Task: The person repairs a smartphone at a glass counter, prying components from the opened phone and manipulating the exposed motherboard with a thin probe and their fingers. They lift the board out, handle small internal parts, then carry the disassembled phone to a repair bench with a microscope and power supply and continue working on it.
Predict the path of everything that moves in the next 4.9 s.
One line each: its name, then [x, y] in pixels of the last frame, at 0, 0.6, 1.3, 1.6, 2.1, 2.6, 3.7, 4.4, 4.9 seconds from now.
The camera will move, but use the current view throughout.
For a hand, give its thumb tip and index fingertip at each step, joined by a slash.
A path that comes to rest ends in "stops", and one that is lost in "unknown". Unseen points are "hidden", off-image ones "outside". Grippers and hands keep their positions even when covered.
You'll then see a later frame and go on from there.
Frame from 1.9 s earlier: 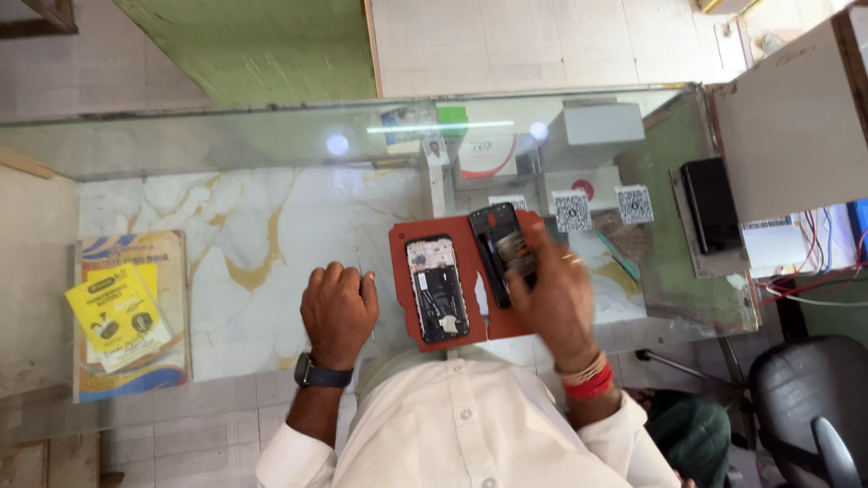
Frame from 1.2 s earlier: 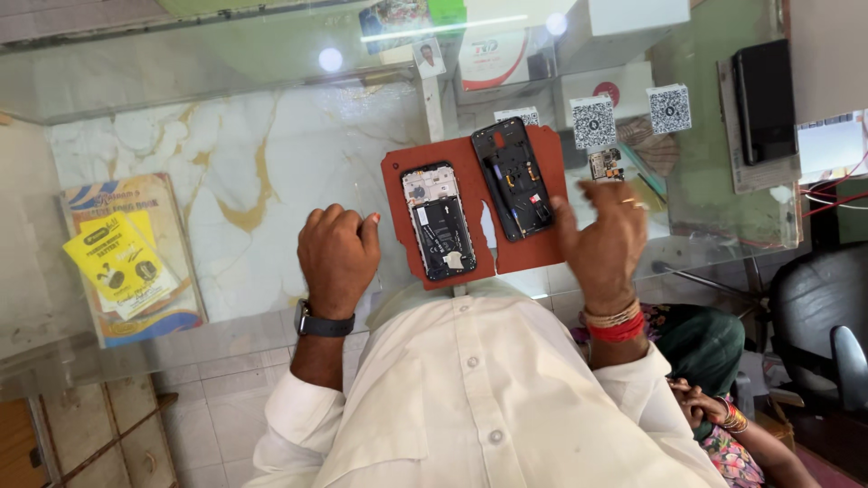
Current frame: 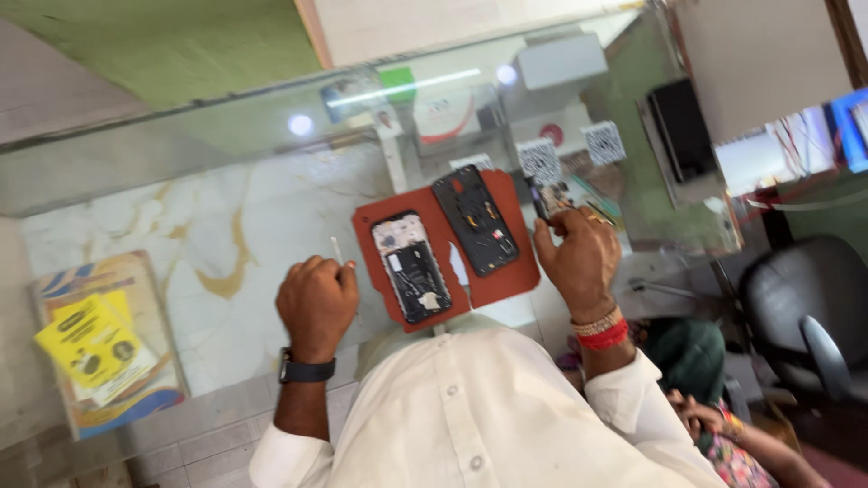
opened smartphone body with silver interior: [411, 267] [411, 267] [405, 260] [405, 260] [397, 259] [399, 264] [472, 209] [468, 210] [475, 216]
left hand: [349, 264]/[337, 282] [342, 263]/[332, 284] [343, 256]/[333, 279] [341, 254]/[332, 276] [340, 255]/[328, 278] stops
right hand: [538, 223]/[552, 228] [516, 229]/[538, 216] [388, 328]/[402, 219] [394, 303]/[411, 212] [390, 297]/[410, 211] [399, 304]/[412, 220] [458, 237]/[501, 158] [454, 239]/[492, 162] [541, 214]/[574, 178]

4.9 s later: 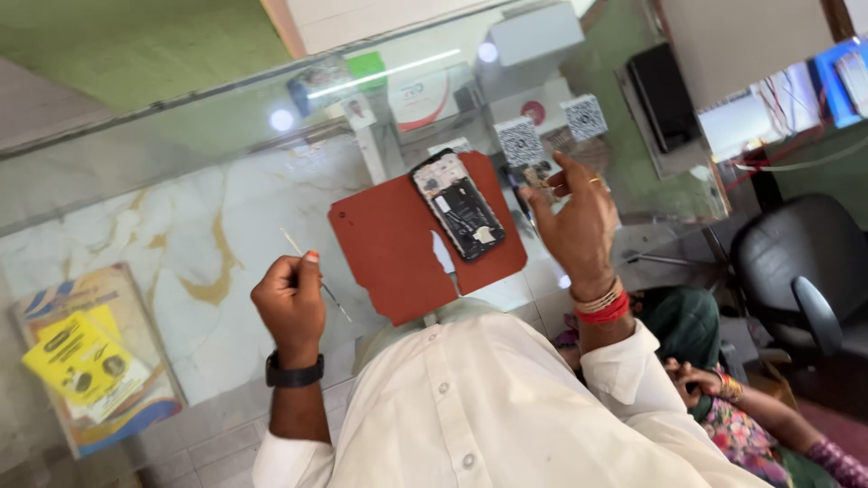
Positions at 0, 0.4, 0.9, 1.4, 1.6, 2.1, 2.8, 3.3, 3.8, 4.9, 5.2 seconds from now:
small phone motherboard: [541, 180] [541, 180] [541, 180] [541, 180] [541, 180] [541, 180] [495, 195] [454, 223] [426, 239] [394, 244] [418, 248]
thin white wire-like probe: [315, 274] [402, 246] [420, 238] [360, 252] [348, 261] [350, 256] [396, 219] [402, 230] [407, 241] [375, 226] [399, 220]
left hand: [316, 250]/[319, 274] [400, 231]/[407, 238] [433, 231]/[422, 239] [358, 237]/[364, 231] [351, 239]/[349, 241] [354, 241]/[353, 247] [396, 221]/[398, 212] [385, 227]/[381, 178] [424, 226]/[426, 231] [400, 233]/[396, 236] [422, 221]/[422, 235]
right hand: [524, 196]/[555, 156] [517, 228]/[529, 213] [436, 273]/[444, 263] [531, 205]/[552, 186] [543, 200]/[574, 175] [536, 207]/[573, 166] [523, 206]/[505, 194] [480, 225]/[470, 220] [493, 217]/[499, 205] [592, 132]/[601, 124] [451, 233]/[449, 210]

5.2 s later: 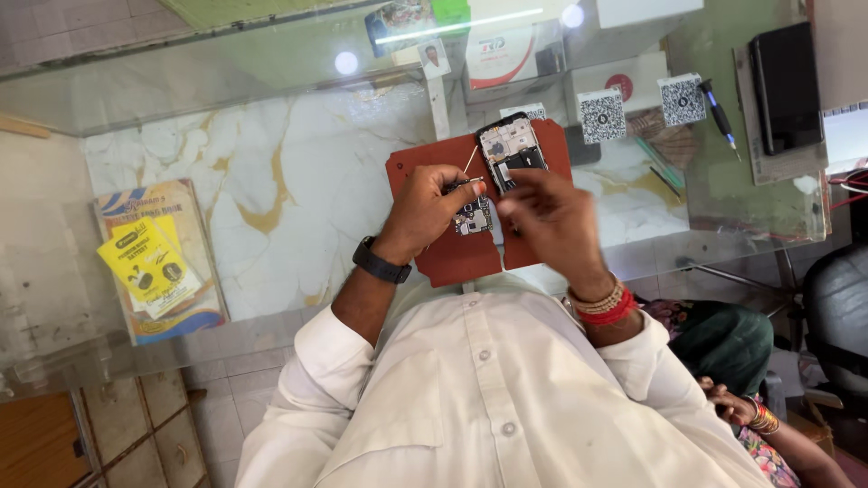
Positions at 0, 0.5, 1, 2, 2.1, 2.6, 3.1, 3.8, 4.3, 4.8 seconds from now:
opened smartphone body with silver interior: [518, 165] [518, 165] [518, 165] [518, 165] [518, 165] [518, 165] [518, 165] [516, 170] [519, 170] [429, 202]
small phone motherboard: [471, 213] [525, 181] [513, 190] [507, 209] [507, 211] [508, 225] [510, 226] [434, 206] [416, 213] [364, 209]
left hand: [481, 185]/[478, 200] [463, 180]/[447, 178] [500, 185]/[516, 172] [501, 210]/[523, 195] [500, 210]/[521, 196] [503, 221]/[518, 216] [503, 223]/[517, 223] [417, 209]/[435, 196] [399, 216]/[418, 202] [347, 218]/[363, 196]
right hand: [508, 203]/[511, 178] [533, 191]/[545, 165] [516, 202]/[534, 178] [520, 197]/[525, 185] [521, 200]/[523, 187] [518, 217]/[519, 211] [521, 220]/[520, 211] [497, 208]/[550, 144] [509, 198]/[576, 132] [427, 232]/[453, 147]

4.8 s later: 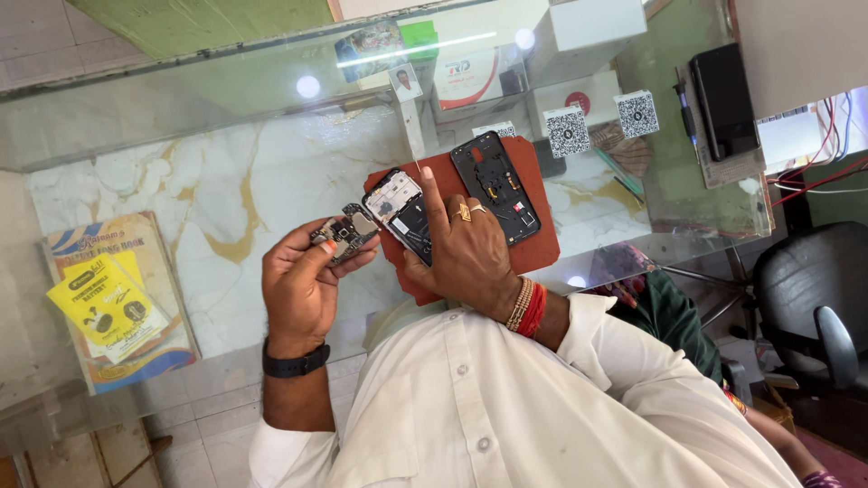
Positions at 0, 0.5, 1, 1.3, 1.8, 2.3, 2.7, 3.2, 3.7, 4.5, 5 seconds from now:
small phone motherboard: [346, 232] [439, 230] [487, 235] [485, 233] [486, 230] [487, 232] [489, 234] [489, 233] [487, 237] [475, 224] [479, 225]
left hand: [329, 242]/[344, 218] [422, 233]/[442, 218] [478, 233]/[496, 218] [478, 228]/[490, 216] [477, 228]/[494, 220] [479, 233]/[494, 221] [485, 236]/[496, 223] [485, 233]/[495, 220] [482, 235]/[492, 225] [460, 221]/[478, 213] [468, 220]/[489, 215]
right hand: [410, 250]/[432, 166] [481, 214]/[478, 189] [498, 222]/[499, 214] [494, 220]/[496, 213] [503, 224]/[506, 211] [496, 229]/[499, 218] [499, 235]/[507, 229] [499, 232]/[505, 229] [499, 234]/[503, 234] [518, 204]/[525, 191] [492, 224]/[497, 205]

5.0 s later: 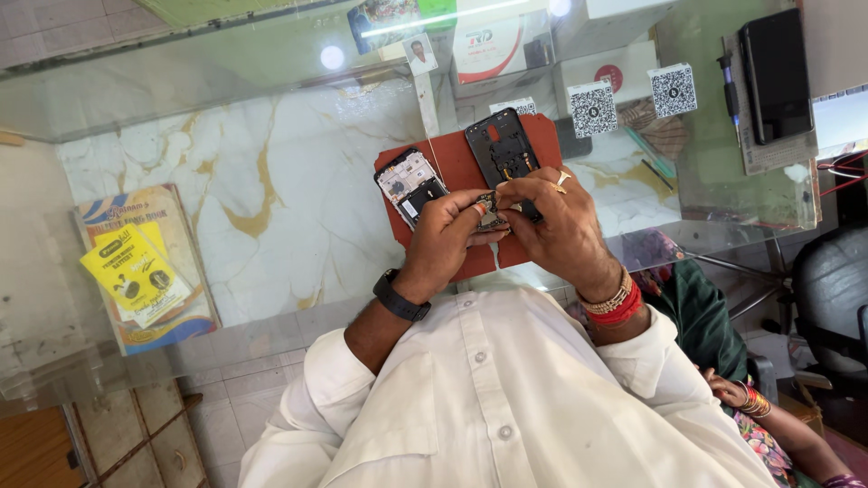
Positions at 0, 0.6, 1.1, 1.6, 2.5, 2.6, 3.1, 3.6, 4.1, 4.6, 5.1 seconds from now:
left hand: [480, 204]/[503, 198] [481, 206]/[504, 199] [481, 204]/[503, 198] [486, 211]/[511, 207] [490, 209]/[510, 196] [490, 208]/[511, 197] [490, 212]/[499, 192] [493, 211]/[497, 188] [493, 209]/[495, 188] [497, 213]/[501, 194] [501, 215]/[504, 195]
right hand: [503, 209]/[509, 190] [500, 211]/[502, 202] [502, 215]/[503, 211] [507, 232]/[503, 224] [519, 222]/[516, 211] [519, 219]/[520, 209] [548, 204]/[547, 194] [514, 217]/[521, 208] [513, 217]/[516, 209] [510, 215]/[532, 203] [515, 219]/[533, 217]

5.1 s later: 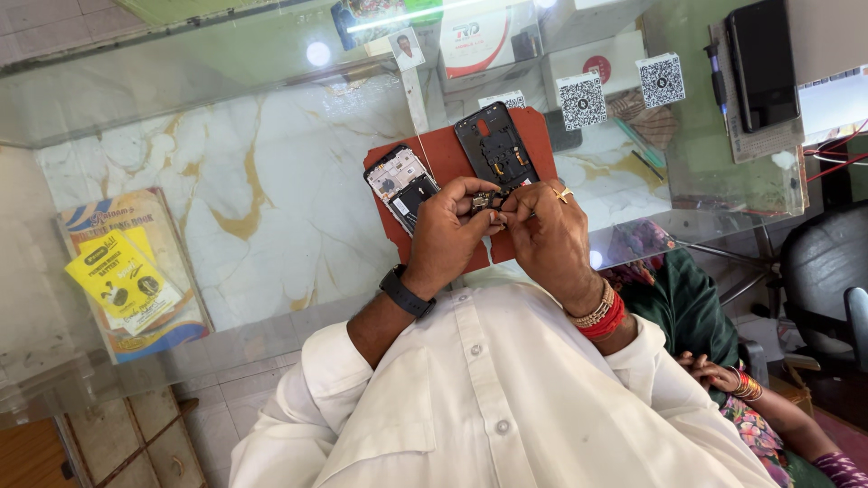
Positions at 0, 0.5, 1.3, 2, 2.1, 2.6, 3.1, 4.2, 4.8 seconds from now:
left hand: [493, 210]/[495, 190] [483, 204]/[495, 190] [475, 200]/[483, 185] [467, 200]/[472, 166] [462, 196]/[479, 173] [479, 200]/[489, 179] [483, 202]/[491, 183] stops
right hand: [507, 213]/[524, 212] [509, 214]/[498, 203] [531, 200]/[520, 191] [528, 206]/[533, 207] [526, 209]/[531, 211] [511, 206]/[523, 193] stops

